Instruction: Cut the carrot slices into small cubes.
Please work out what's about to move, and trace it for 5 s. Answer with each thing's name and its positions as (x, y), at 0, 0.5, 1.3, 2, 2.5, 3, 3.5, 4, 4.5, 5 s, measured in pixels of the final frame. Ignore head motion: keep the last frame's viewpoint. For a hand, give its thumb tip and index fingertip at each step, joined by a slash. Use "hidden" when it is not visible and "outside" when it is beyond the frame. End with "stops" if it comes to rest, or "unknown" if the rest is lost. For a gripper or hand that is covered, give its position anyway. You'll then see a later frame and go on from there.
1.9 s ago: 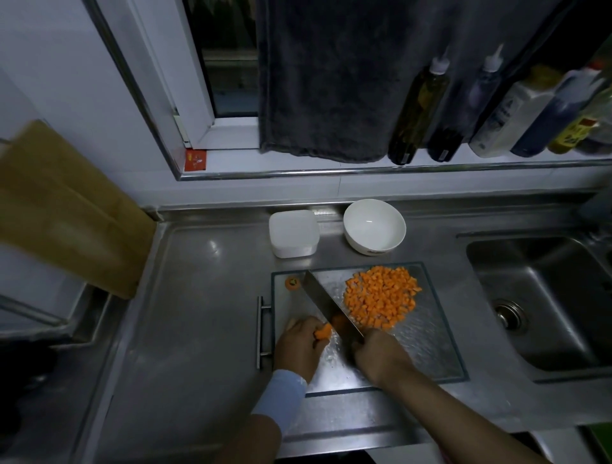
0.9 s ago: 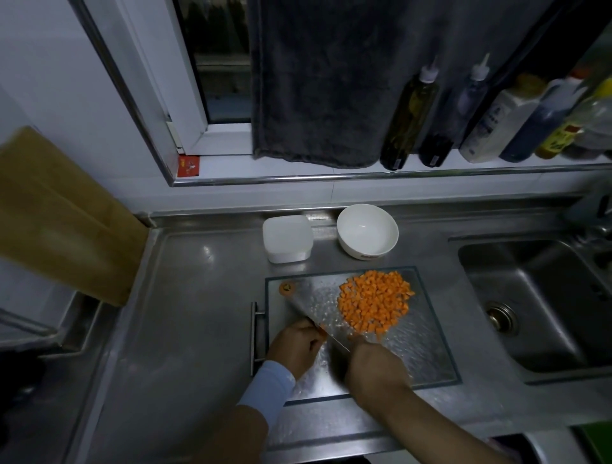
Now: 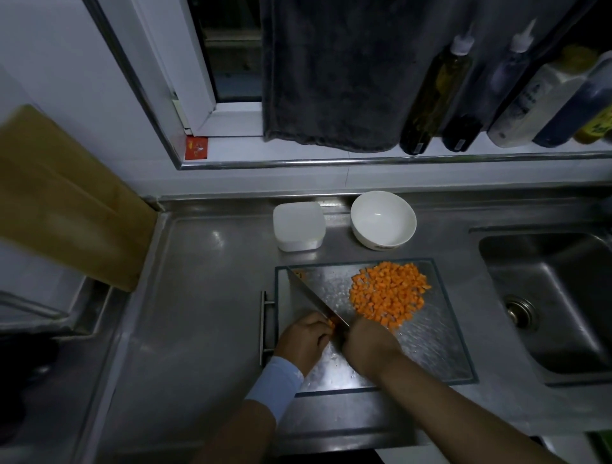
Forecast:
steel cleaver: (322, 303) (329, 324) (321, 311) (329, 322) (323, 312) (331, 325) (330, 323) (325, 314) (372, 285) (388, 306)
small bunch of carrot slices: (331, 324) (330, 328) (330, 328) (326, 328) (328, 332) hidden hidden hidden (354, 320) (354, 320)
left hand: (329, 339)/(332, 336) (327, 338)/(332, 328) (323, 336)/(330, 334) (325, 342)/(333, 340) (324, 338)/(330, 339) (322, 335)/(325, 339) (318, 334)/(322, 341) (321, 334)/(321, 338) (321, 301)/(326, 310) (326, 272)/(337, 271)
right hand: (342, 334)/(352, 334) (366, 360)/(364, 355) (338, 339)/(345, 338) (355, 357)/(358, 351) (345, 345)/(352, 349) (353, 353)/(358, 357) (354, 360)/(357, 357) (345, 342)/(347, 340) (394, 322)/(398, 328) (427, 324)/(434, 307)

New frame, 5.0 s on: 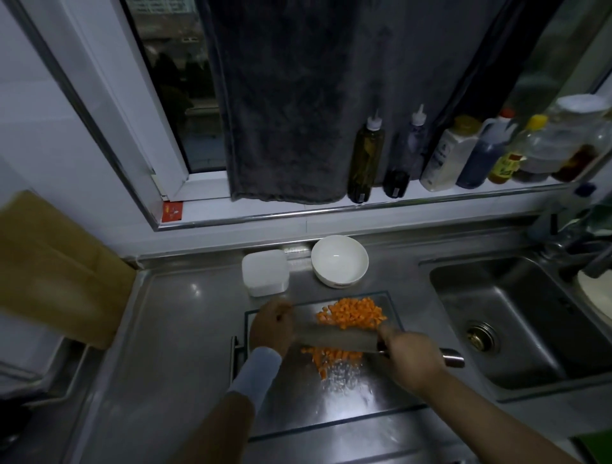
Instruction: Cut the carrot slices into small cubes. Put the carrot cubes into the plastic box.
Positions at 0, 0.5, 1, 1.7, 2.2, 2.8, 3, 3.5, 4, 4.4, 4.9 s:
steel cleaver: (344, 338) (360, 356) (327, 344) (300, 359) (296, 369) (286, 367) stops
white square plastic box: (266, 277) (266, 277) (266, 277) (266, 277) (266, 277) (264, 275) (266, 276) (254, 279) (240, 297) (240, 305) (237, 287)
translucent plastic lid: (265, 269) (265, 269) (265, 269) (265, 269) (265, 269) (264, 267) (265, 268) (253, 273) (245, 286) (242, 300) (237, 275)
left hand: (285, 311)/(294, 309) (350, 328)/(355, 327) (265, 307)/(277, 302) (251, 323)/(265, 318) (261, 370)/(268, 364) (246, 283)/(242, 267) (248, 274)/(245, 261) (231, 260)/(228, 256) (239, 323)/(228, 279) (226, 321)/(222, 276) (228, 277)/(221, 269)
right hand: (373, 349)/(379, 333) (389, 349)/(378, 338) (359, 357)/(368, 360) (319, 371)/(326, 367) (323, 399)/(321, 386) (270, 292)/(269, 276) (266, 290)/(271, 257) (253, 293)/(262, 264) (227, 294)/(244, 283) (226, 300)/(232, 307) (244, 284)/(234, 286)

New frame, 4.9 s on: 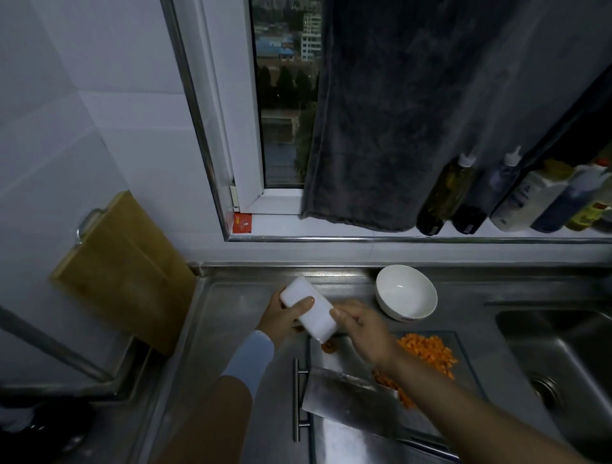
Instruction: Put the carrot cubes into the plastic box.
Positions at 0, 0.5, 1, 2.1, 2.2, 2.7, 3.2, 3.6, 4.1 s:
steel cleaver: (356, 403) (356, 403) (356, 403) (356, 403) (356, 403) (362, 407) (368, 394) (428, 359) (500, 395)
white square plastic box: (310, 310) (314, 306) (309, 306) (337, 329) (345, 343) (334, 366) (312, 345) (343, 377) (361, 381)
translucent plastic lid: (320, 299) (325, 298) (333, 298) hidden hidden (277, 326) stops
left hand: (314, 301)/(299, 291) (317, 292)/(313, 293) (307, 290)/(304, 294) (312, 305)/(314, 308) (323, 311)/(326, 330) (302, 363)/(314, 361) (279, 357)/(281, 335) (313, 369)/(315, 355) (435, 360)/(426, 336)
right hand: (333, 312)/(324, 313) (325, 310)/(325, 291) (347, 297)/(339, 305) (372, 337)/(365, 350) (382, 354)/(377, 363) (400, 449)/(400, 415) (407, 436)/(402, 409) (457, 398)/(458, 408) (530, 433)/(535, 453)

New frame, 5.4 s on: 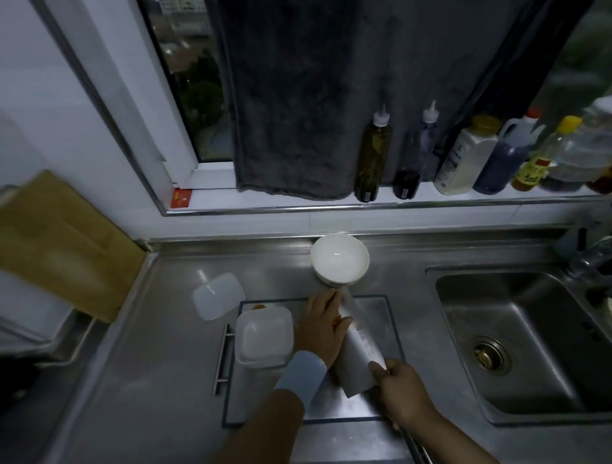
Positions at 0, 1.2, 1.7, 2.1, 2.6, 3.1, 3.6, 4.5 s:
steel cleaver: (360, 349) (388, 357) (362, 359) (330, 344) (317, 336) (386, 343) (368, 340) (325, 341)
pile of carrot cubes: (338, 322) (259, 341) stops
left hand: (348, 316)/(339, 291) (355, 342)/(342, 301) (353, 332)/(348, 307) (311, 315)/(310, 299) (263, 328)/(268, 325) (344, 312)/(338, 287) (343, 330)/(332, 305) (311, 319)/(302, 298)
right hand: (372, 365)/(373, 384) (403, 383)/(402, 396) (375, 372)/(370, 381) (345, 361)/(344, 379) (336, 359)/(336, 376) (405, 365)/(403, 380) (384, 356)/(382, 365) (335, 353)/(335, 373)

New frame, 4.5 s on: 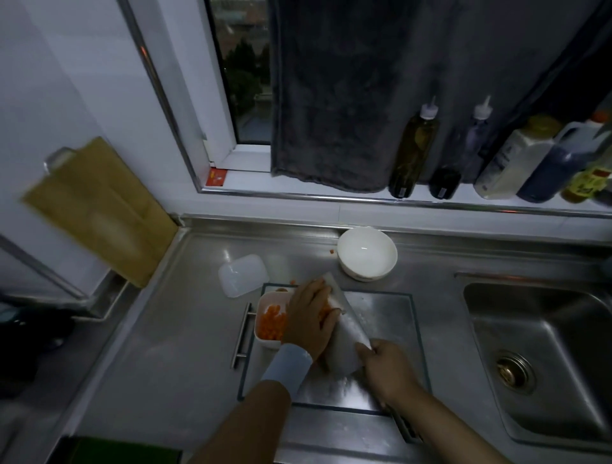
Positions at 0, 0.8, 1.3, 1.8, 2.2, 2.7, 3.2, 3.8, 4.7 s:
steel cleaver: (348, 330) (389, 347) (383, 348) (369, 348) (341, 321) (339, 307) (375, 353) (357, 355) (354, 353)
left hand: (335, 307)/(329, 286) (357, 372)/(359, 346) (359, 325)/(334, 296) (367, 330)/(348, 301) (331, 301)/(322, 280) (286, 313)/(288, 310) (290, 365)/(286, 366) (341, 348)/(332, 323) (339, 355)/(320, 322)
right hand: (357, 343)/(355, 362) (411, 372)/(412, 394) (395, 375)/(393, 385) (372, 370)/(368, 382) (346, 341)/(341, 361) (355, 329)/(350, 345) (393, 380)/(388, 400) (369, 378)/(366, 393) (370, 372)/(371, 384)

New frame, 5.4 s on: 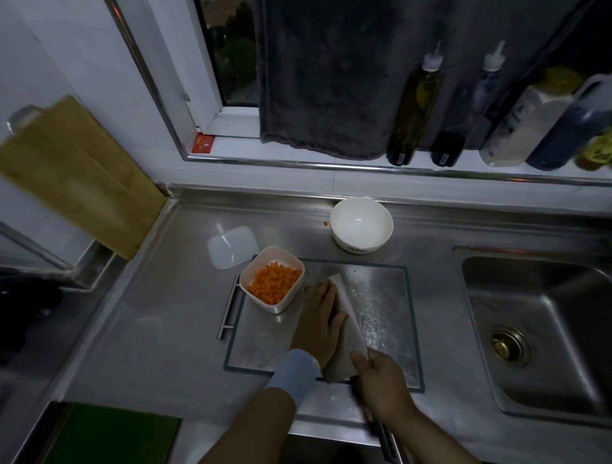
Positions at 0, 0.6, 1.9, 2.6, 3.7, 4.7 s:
steel cleaver: (349, 332) (330, 268) (345, 289) (357, 287) stops
white square plastic box: (273, 280) (273, 280) (273, 280) (273, 280) (273, 280) (190, 276)
translucent plastic lid: (232, 248) (232, 248) (232, 248) (237, 250) (238, 228) (225, 264)
pile of carrot cubes: (274, 283) (274, 283) (274, 283) (274, 283) (274, 283) (182, 278)
left hand: (340, 309)/(328, 281) (276, 283)/(280, 274) (290, 290)/(294, 278) (219, 241)/(226, 232) (227, 216)/(229, 210) (172, 255)/(181, 256)
right hand: (353, 354)/(345, 362) (343, 287)/(341, 305) (363, 330)/(360, 310) (241, 251)/(241, 240) (233, 231)/(235, 225) (235, 252)/(235, 229)

